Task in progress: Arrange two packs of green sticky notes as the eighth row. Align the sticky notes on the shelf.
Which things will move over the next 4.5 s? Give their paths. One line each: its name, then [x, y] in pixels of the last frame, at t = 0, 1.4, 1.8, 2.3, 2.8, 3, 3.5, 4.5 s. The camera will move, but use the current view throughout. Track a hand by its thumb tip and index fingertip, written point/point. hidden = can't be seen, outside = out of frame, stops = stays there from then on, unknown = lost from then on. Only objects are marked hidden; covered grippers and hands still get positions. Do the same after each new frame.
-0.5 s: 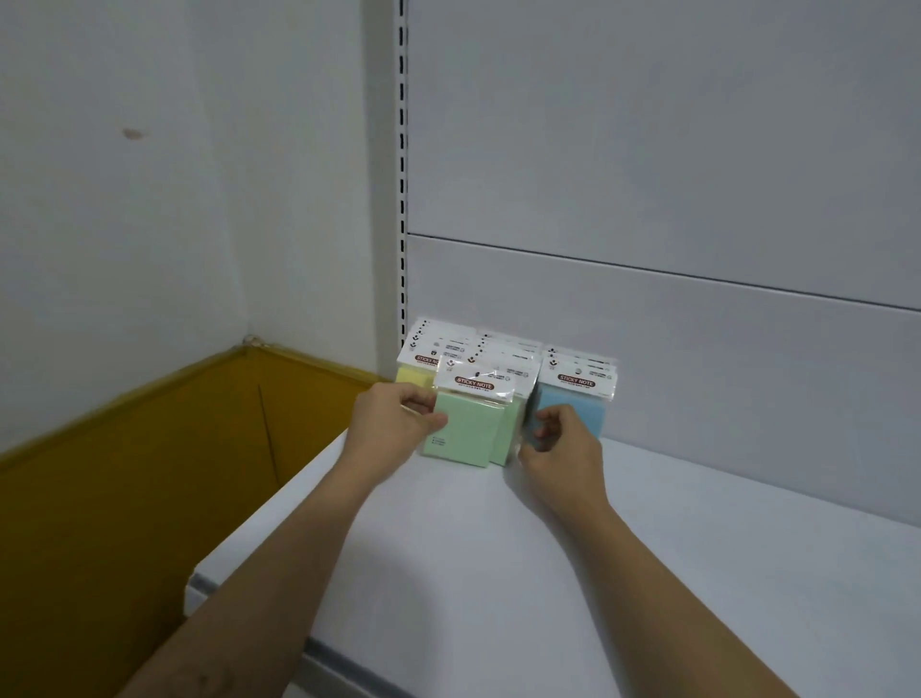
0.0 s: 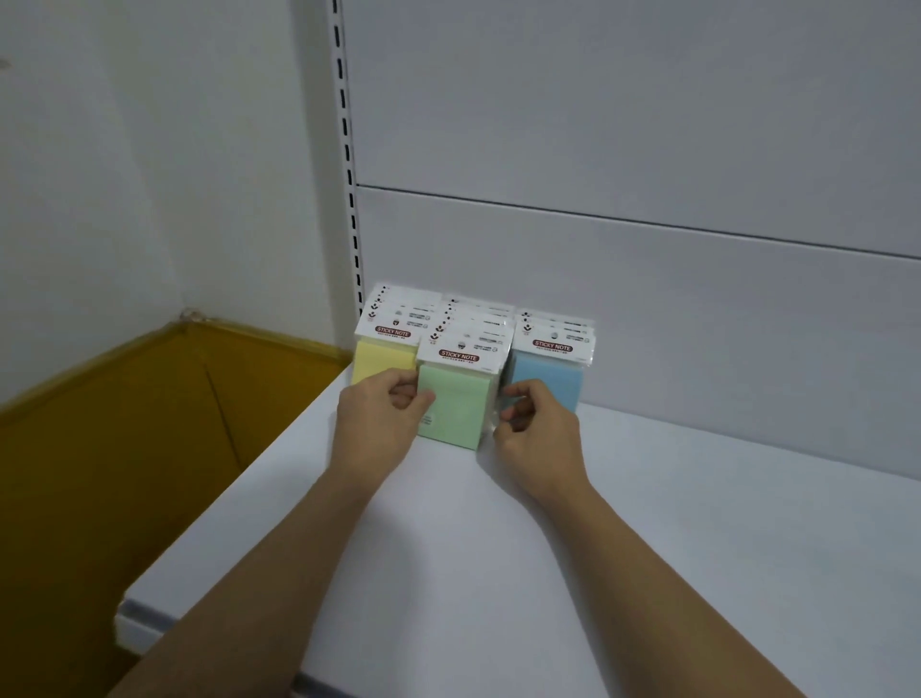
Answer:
left hand: [429, 392]/[425, 379] outside unknown
right hand: [510, 427]/[501, 402] outside unknown

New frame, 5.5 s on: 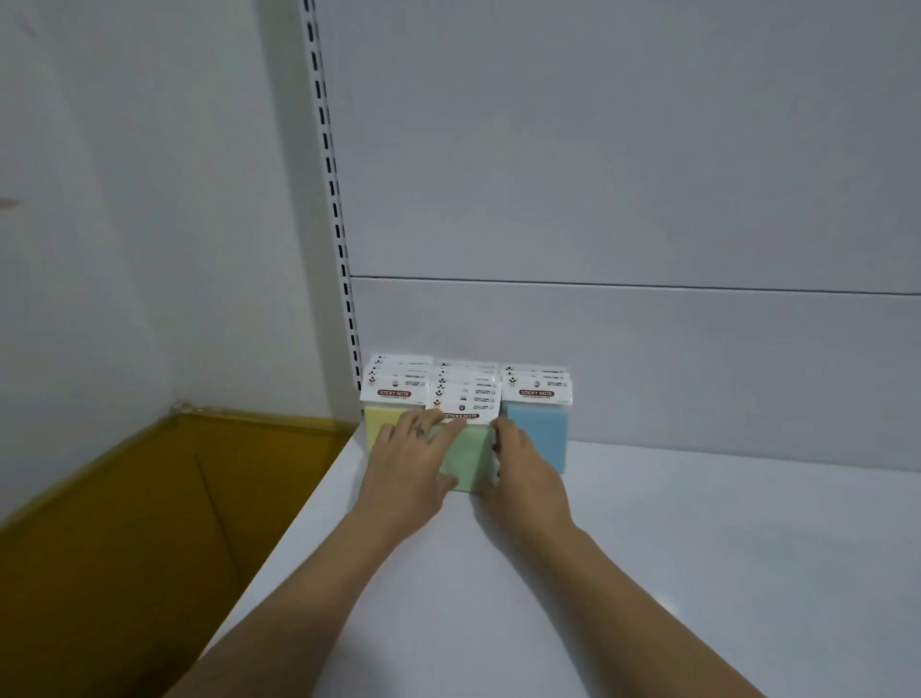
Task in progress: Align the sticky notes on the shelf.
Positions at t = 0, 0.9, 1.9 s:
green sticky note pack: [466, 449] [438, 431] [438, 431]
left hand: [452, 491]/[458, 425] [511, 462]/[514, 429] [519, 426]/[533, 395]
right hand: [477, 473]/[489, 427] [552, 454]/[581, 411] [558, 451]/[563, 438]

